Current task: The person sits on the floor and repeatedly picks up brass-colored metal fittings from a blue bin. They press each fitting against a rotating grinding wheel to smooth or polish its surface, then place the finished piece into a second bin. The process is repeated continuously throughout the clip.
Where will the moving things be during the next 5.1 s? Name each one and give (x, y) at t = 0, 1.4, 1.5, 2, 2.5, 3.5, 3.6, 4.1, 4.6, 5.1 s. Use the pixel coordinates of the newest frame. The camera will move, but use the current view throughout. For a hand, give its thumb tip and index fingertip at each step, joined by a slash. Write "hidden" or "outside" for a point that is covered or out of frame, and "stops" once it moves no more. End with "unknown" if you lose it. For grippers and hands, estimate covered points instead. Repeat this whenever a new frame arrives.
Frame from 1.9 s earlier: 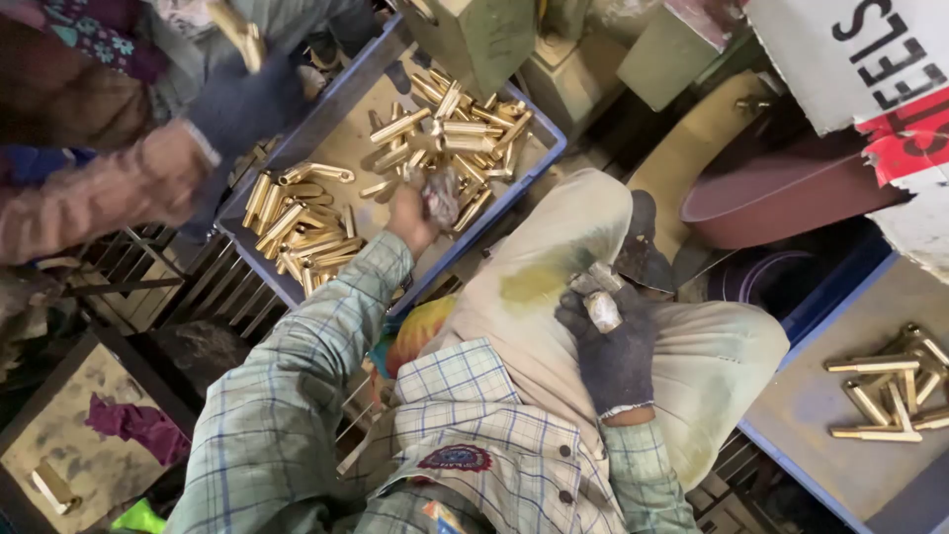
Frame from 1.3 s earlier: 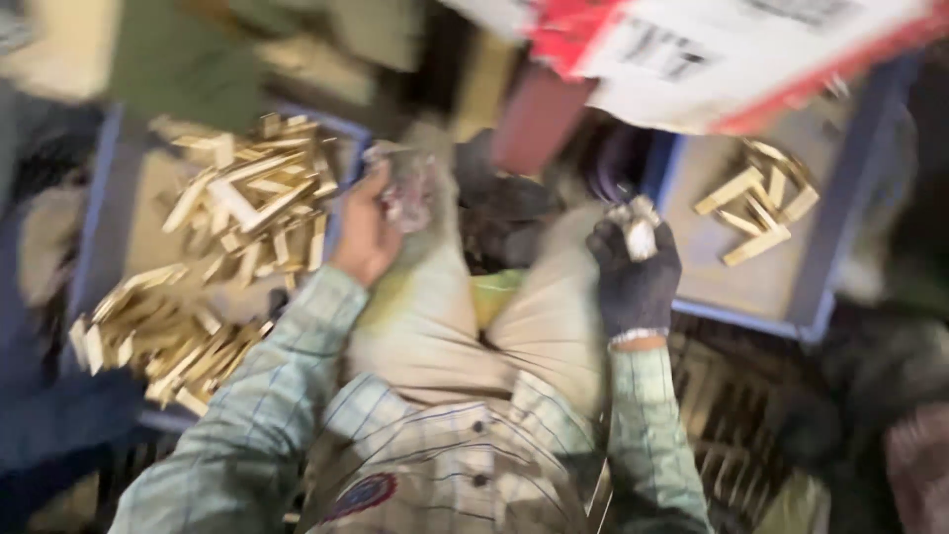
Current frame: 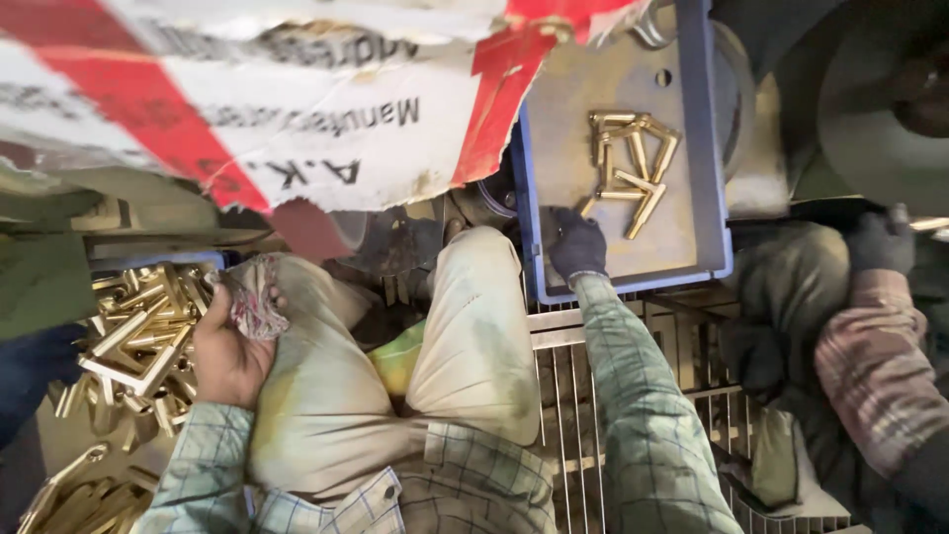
crumpled patterned rag: (257, 298) (282, 418) (288, 395) (298, 307) (290, 289) (301, 275) (294, 276) (260, 375) (328, 294) (338, 282)
L-shaped brass fitting: (587, 209) (349, 391) (363, 371) (353, 272) (335, 262) (334, 257) (331, 258) (339, 359) (385, 271) (394, 247)
left hand: (217, 288)/(249, 272) (263, 396)/(272, 385) (261, 400)/(283, 366) (297, 315)/(304, 282) (285, 280)/(295, 267) (290, 256)/(306, 260) (289, 265)/(305, 266) (266, 402)/(265, 346) (328, 296)/(336, 282) (332, 259)/(348, 259)
right hand: (561, 237)/(555, 210) (367, 400)/(360, 373) (366, 388)/(373, 356) (355, 291)/(358, 271) (352, 263)/(343, 255) (344, 261)/(338, 254) (348, 263)/(336, 256) (337, 360)/(335, 328) (375, 288)/(389, 261) (412, 277)/(414, 259)

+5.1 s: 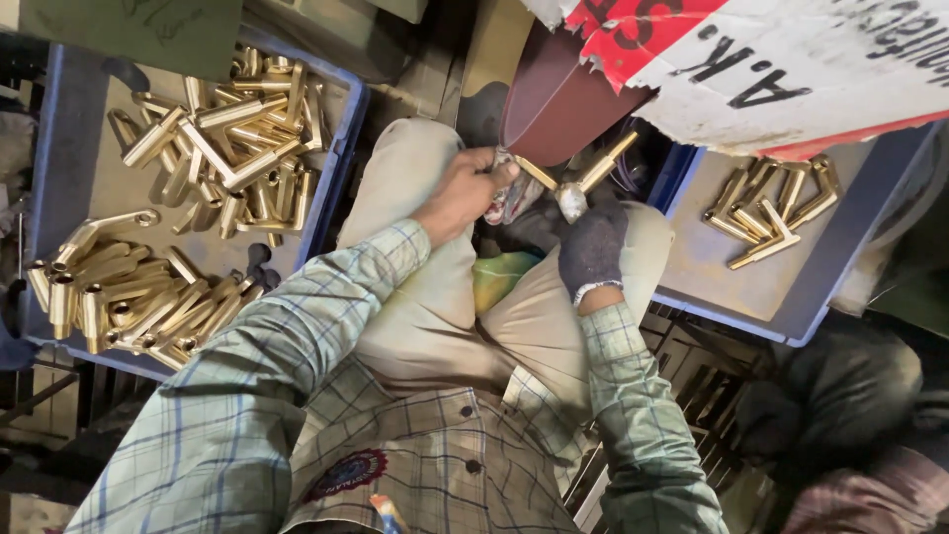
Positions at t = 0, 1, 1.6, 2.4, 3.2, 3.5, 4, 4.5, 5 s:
crumpled patterned rag: (506, 188) (507, 186) (506, 188) (507, 182) (484, 189) (492, 185) (496, 226) (488, 185) (478, 183)
L-shaped brass fitting: (569, 182) (576, 181) (569, 178) (572, 175) (532, 181) (547, 171) (567, 240) (546, 180) (525, 171)
left hand: (516, 164)/(525, 171) (515, 166)/(526, 164) (511, 167)/(522, 172) (508, 166)/(520, 165) (492, 161)/(500, 164) (494, 160)/(506, 164) (492, 238)/(510, 204) (492, 166)/(503, 167) (483, 150)/(488, 161)
right hand: (561, 219)/(569, 203) (565, 199)/(576, 181) (569, 219)/(571, 202) (573, 189)/(580, 168) (534, 205)/(542, 197) (556, 179)/(560, 166) (572, 256)/(596, 226) (566, 192)/(571, 172) (548, 188)/(545, 161)

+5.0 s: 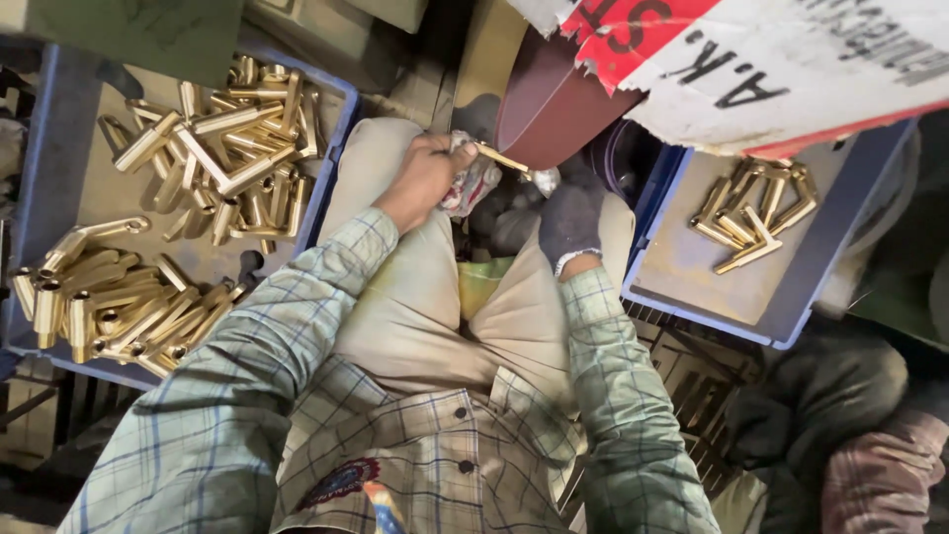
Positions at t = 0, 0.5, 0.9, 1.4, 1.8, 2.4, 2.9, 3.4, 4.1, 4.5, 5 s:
crumpled patterned rag: (470, 177) (481, 226) (481, 268) (512, 199) (500, 193) (486, 199) (490, 193) (494, 184) (487, 239) (486, 254) (503, 212)
L-shaped brass fitting: (516, 165) (556, 266) (560, 326) (518, 239) (506, 226) (514, 217) (527, 186) (531, 175) (518, 277) (519, 294) (519, 240)
left hand: (475, 143)/(479, 155) (478, 250)/(504, 207) (477, 300)/(507, 238) (513, 201)/(528, 195) (511, 179)/(524, 187) (505, 162)/(516, 172) (496, 154)/(512, 158) (493, 153)/(511, 152) (496, 228)/(510, 226) (497, 246)/(517, 244) (511, 197)/(523, 200)
right hand: (538, 181)/(536, 154) (576, 271)/(594, 240) (557, 378)/(609, 308) (545, 250)/(529, 231) (488, 252)/(495, 232) (541, 220)/(527, 205) (508, 200)/(525, 177) (506, 185)/(525, 180) (542, 306)/(535, 275) (570, 312)/(545, 283) (544, 264)/(535, 241)

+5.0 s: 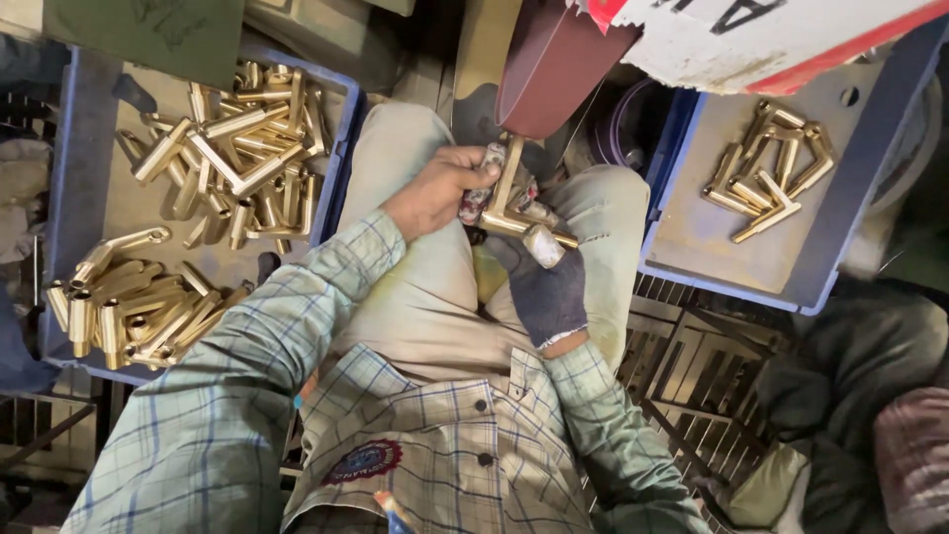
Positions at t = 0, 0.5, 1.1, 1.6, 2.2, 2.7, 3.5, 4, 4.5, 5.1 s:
crumpled patterned rag: (491, 187) (481, 181) (488, 165) (471, 200) (450, 227) (472, 213) (478, 164) (491, 231) (370, 214) (322, 198)
L-shaped brass fitting: (509, 212) (514, 175) (517, 143) (502, 201) (474, 260) (509, 214) (510, 144) (519, 249) (395, 247) hidden
left hand: (497, 171)/(511, 173) (490, 141)/(503, 146) (483, 129)/(499, 128) (497, 182)/(511, 187) (450, 218)/(468, 211) (475, 203)/(491, 201) (479, 137)/(482, 143) (485, 226)/(512, 214) (373, 221)/(381, 211) (291, 179)/(311, 167)
right hand: (534, 232)/(524, 211) (551, 175)/(529, 161) (499, 156)/(516, 131) (518, 208)/(509, 193) (470, 291)/(482, 257) (566, 222)/(532, 205) (509, 147)/(508, 141) (526, 288)/(545, 263) (506, 288)/(489, 261) (509, 253)/(491, 238)

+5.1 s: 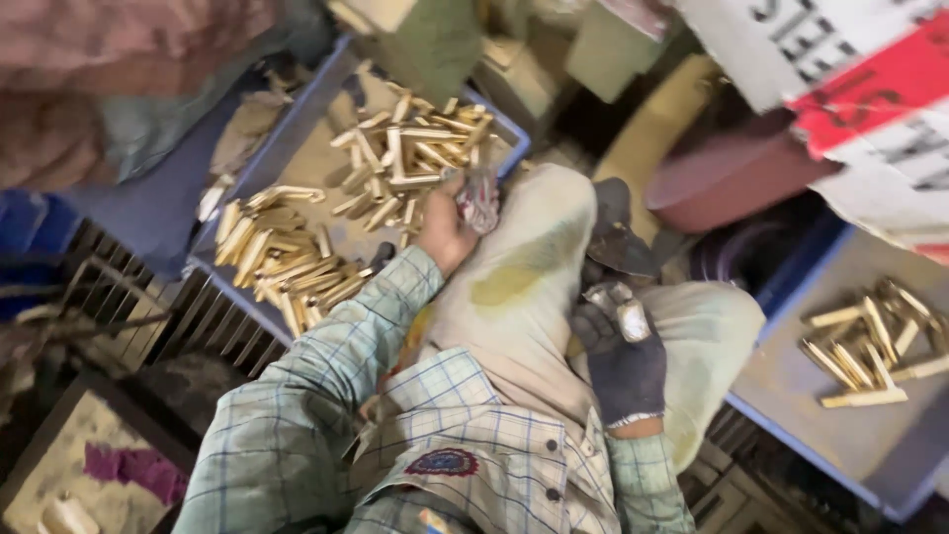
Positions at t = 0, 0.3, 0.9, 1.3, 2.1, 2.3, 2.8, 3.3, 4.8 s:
crumpled patterned rag: (476, 199) (500, 200) (539, 199) (545, 203) (597, 232) (604, 236) (639, 291) (612, 261) (600, 292)
L-shaped brass fitting: hidden hidden (797, 356) (770, 364) (719, 359) (702, 357) (653, 351) (668, 331) (686, 328)
left hand: (461, 173)/(481, 172) (485, 171)/(494, 171) (535, 171)/(552, 177) (543, 179)/(557, 184) (596, 209)/(607, 219) (603, 212)/(618, 220) (650, 318)/(646, 305) (636, 284)/(628, 269) (613, 285)/(623, 293)
right hand: (634, 307)/(618, 289) (697, 306)/(683, 289) (777, 346)/(816, 347) (756, 356)/(790, 355) (707, 309)/(721, 304) (696, 311)/(709, 299) (655, 316)/(663, 294) (584, 301)/(585, 275) (644, 319)/(645, 294)

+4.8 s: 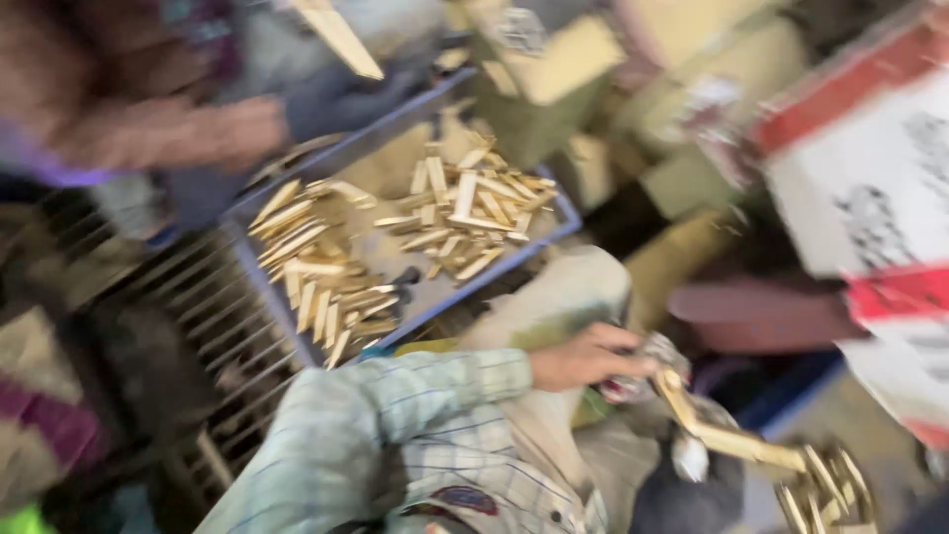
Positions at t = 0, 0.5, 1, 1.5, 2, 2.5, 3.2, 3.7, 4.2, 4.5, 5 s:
crumpled patterned rag: (641, 374) (652, 356) (676, 331) (666, 296) (664, 290) (646, 290) (692, 337) (681, 337) (662, 321) (654, 319) (663, 319)
L-shaped brass fitting: (712, 433) (695, 406) (727, 373) (719, 328) (686, 315) (673, 308) (733, 403) (732, 385) (699, 348) (693, 341) (715, 347)
left hand: (658, 372)/(661, 382) (653, 358)/(671, 355) (680, 344)/(693, 321) (677, 301)/(684, 292) (680, 281)/(680, 286) (667, 271)/(661, 273) (693, 351)/(713, 336) (683, 345)/(693, 341) (677, 314)/(679, 318) (671, 306)/(671, 314) (678, 311)/(681, 315)
right hand: (669, 411)/(675, 387) (685, 416)/(701, 406) (717, 387)/(738, 379) (716, 341)/(731, 331) (683, 353)/(702, 343) (680, 352)/(692, 335) (711, 398)/(749, 400) (717, 382)/(735, 386) (667, 373)/(696, 366) (657, 378)/(657, 371) (695, 358)/(718, 348)

